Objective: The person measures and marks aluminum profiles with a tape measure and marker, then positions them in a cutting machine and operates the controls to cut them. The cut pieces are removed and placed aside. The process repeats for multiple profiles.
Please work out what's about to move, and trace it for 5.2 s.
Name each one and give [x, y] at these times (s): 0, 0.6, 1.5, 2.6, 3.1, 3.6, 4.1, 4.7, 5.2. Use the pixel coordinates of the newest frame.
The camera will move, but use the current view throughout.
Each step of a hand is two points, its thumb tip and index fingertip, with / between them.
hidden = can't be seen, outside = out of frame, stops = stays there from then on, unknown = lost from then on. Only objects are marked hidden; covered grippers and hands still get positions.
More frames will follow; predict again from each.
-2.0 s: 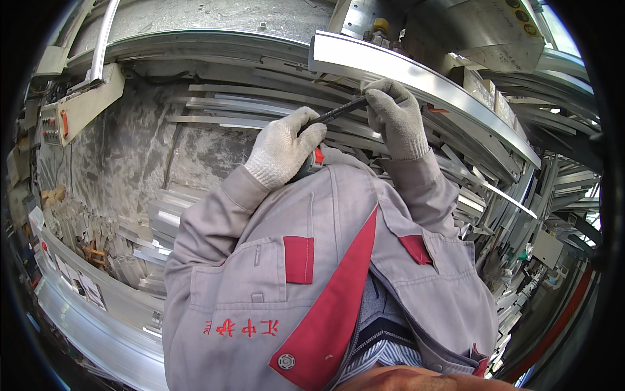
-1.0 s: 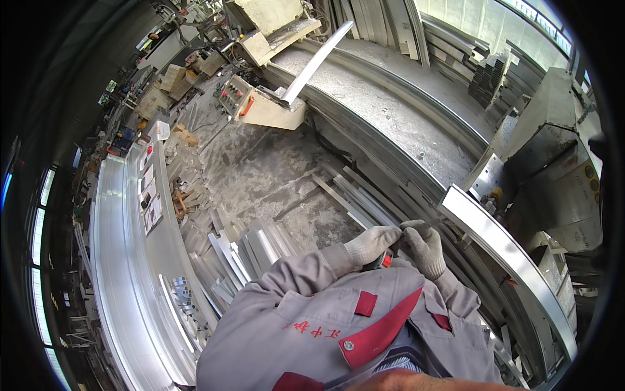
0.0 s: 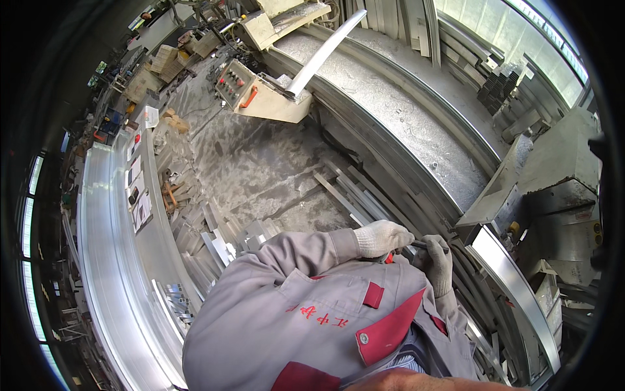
black marker pen: [418, 244] [485, 270] [486, 262] [492, 267] [485, 266] [475, 270] [455, 260] [439, 250] [419, 240]
tape measure with red button: [385, 258] [365, 229] [382, 227] [383, 227] [388, 230] [409, 249] [406, 252] [397, 240] [390, 230]
left hand: [408, 240]/[403, 246] [395, 202]/[377, 223] [399, 195]/[393, 214] [399, 195]/[394, 214] [404, 204]/[402, 221] [425, 245]/[425, 244] [427, 252]/[425, 250] [419, 247]/[417, 243] [416, 219]/[414, 226]
right hand: [433, 241]/[425, 242] [490, 261]/[485, 262] [482, 252]/[485, 254] [490, 257]/[490, 258] [482, 254]/[485, 255] [476, 255]/[469, 257] [456, 245]/[449, 253] [444, 237]/[434, 244] [422, 255]/[424, 251]

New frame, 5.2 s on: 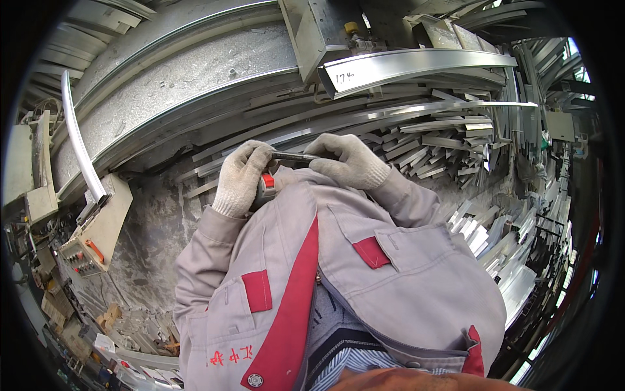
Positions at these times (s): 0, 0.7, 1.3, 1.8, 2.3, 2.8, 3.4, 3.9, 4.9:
black marker pen: [293, 156] [268, 150] [302, 168] [298, 163] [253, 193] [246, 200] [254, 214] [229, 253] [194, 309]
tape measure with red button: [266, 187] [259, 172] [312, 183] [308, 181] [259, 208] [257, 216] [280, 216] [250, 258] [203, 307]
long silver aluminum profile: [428, 63] [428, 63] [417, 63] [379, 73] [357, 96] [372, 93] [314, 136] [229, 184] [72, 258]
left hand: [267, 150]/[275, 153] [242, 139]/[256, 140] [293, 150]/[298, 156] [299, 148]/[294, 136] [221, 189]/[245, 191] [221, 199]/[238, 203] [233, 209]/[247, 205] [207, 254]/[223, 249] [183, 310]/[191, 303]
right hand: [312, 163]/[309, 155] [322, 145]/[322, 131] [443, 55]/[434, 53] [359, 77]/[349, 78] [294, 130]/[290, 133] [370, 132]/[363, 113] [417, 94]/[403, 70] [366, 149]/[341, 127] [130, 256]/[98, 238]

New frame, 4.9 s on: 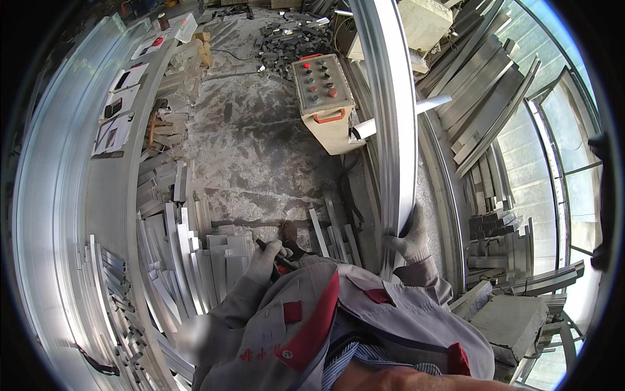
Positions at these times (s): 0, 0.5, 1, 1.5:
black marker pen: [275, 255] [248, 187] [210, 112] [198, 61]
tape measure with red button: [281, 271] [260, 204] [216, 120] [201, 66]
long silver aluminum profile: [394, 137] [365, 71] [296, 6] outside
left hand: [277, 241]/[284, 254] [256, 178]/[263, 185] [218, 106]/[222, 109] [205, 57]/[208, 59]
right hand: [387, 236]/[405, 198] [348, 122]/[363, 93] [268, 26]/[298, 11] outside

